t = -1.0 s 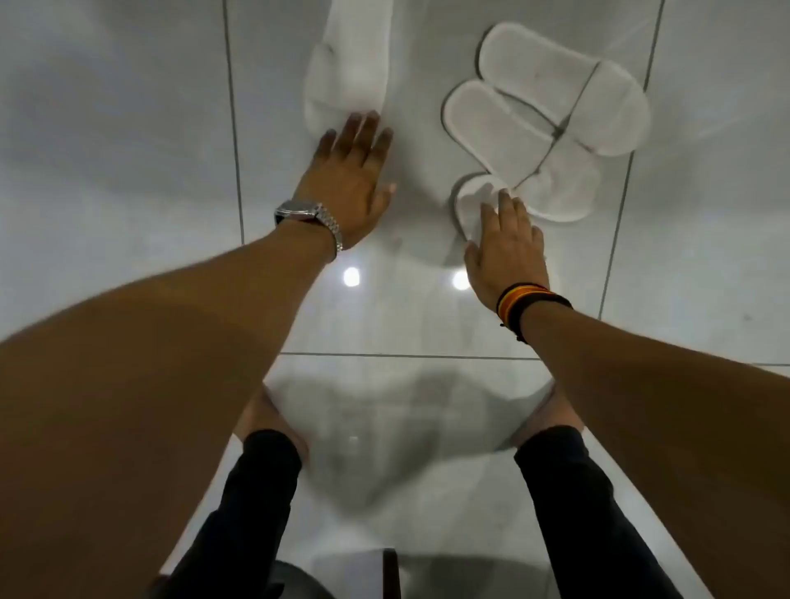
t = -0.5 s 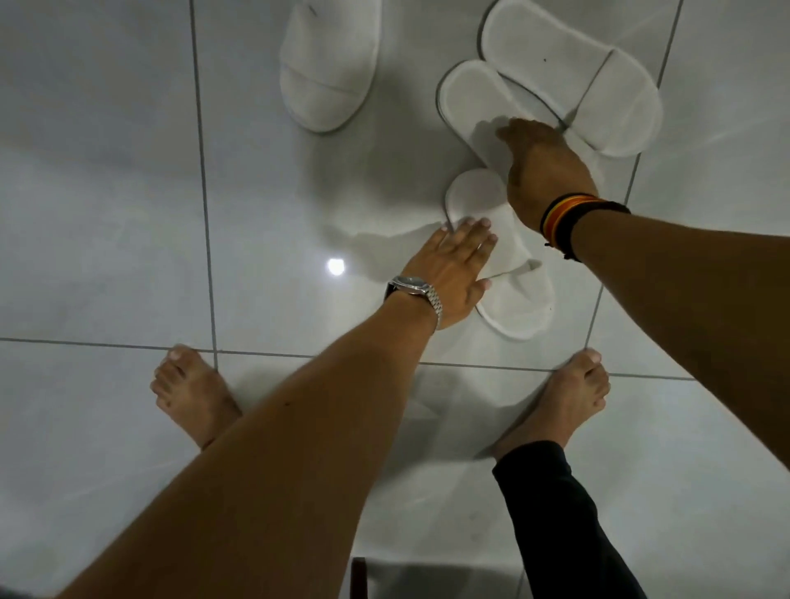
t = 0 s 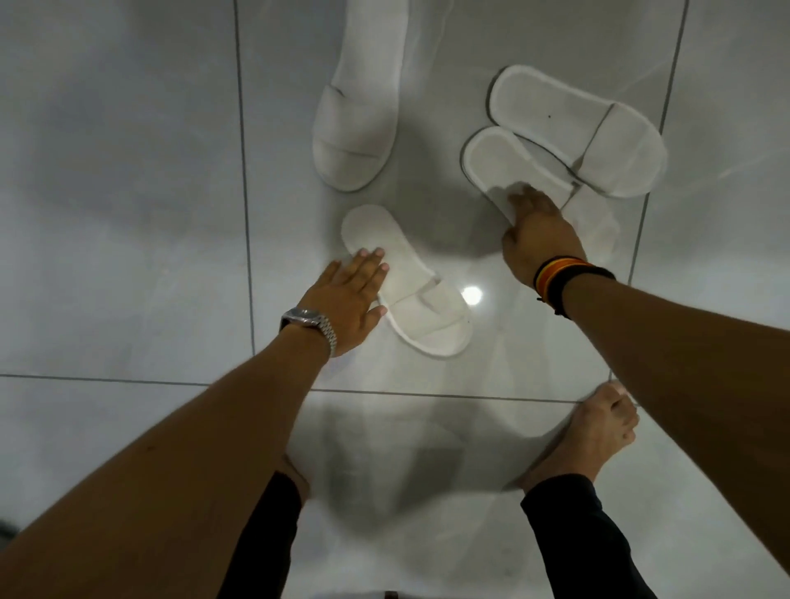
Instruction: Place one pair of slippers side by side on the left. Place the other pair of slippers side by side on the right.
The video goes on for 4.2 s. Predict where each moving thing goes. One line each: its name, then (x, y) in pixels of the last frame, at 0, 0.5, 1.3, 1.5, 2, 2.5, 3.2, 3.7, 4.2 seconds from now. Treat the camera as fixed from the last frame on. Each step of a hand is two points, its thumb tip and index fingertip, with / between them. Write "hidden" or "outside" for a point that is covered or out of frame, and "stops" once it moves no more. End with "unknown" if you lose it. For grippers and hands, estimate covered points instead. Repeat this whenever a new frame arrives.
white slipper: (406, 282) (307, 225) (270, 204) (248, 169) (111, 134) (76, 137) (182, 148) hidden hidden
white slipper: (363, 89) (358, 116) (347, 185) (334, 168) (206, 123) (185, 146) (233, 165) (233, 165) hidden
white slipper: (539, 198) (539, 198) (539, 198) (539, 198) (539, 198) (539, 198) (543, 199) (624, 189) (710, 187)
white slipper: (579, 132) (579, 132) (579, 132) (579, 132) (579, 132) (579, 132) (570, 123) (670, 158) (751, 160)
left hand: (380, 304)/(382, 261) (283, 250)/(283, 212) (326, 280)/(297, 242) (291, 247)/(269, 208) (168, 204)/(152, 166) (156, 207)/(128, 164) (559, 262)/(552, 216) (639, 251)/(626, 212) (711, 249)/(699, 209)
right hand: (515, 231)/(517, 192) (359, 189)/(354, 140) (360, 270)/(362, 226) (336, 258)/(339, 209) (203, 222)/(221, 174) (206, 228)/(222, 182) (607, 215)/(615, 160) (674, 262)/(681, 224) (757, 247)/(765, 223)

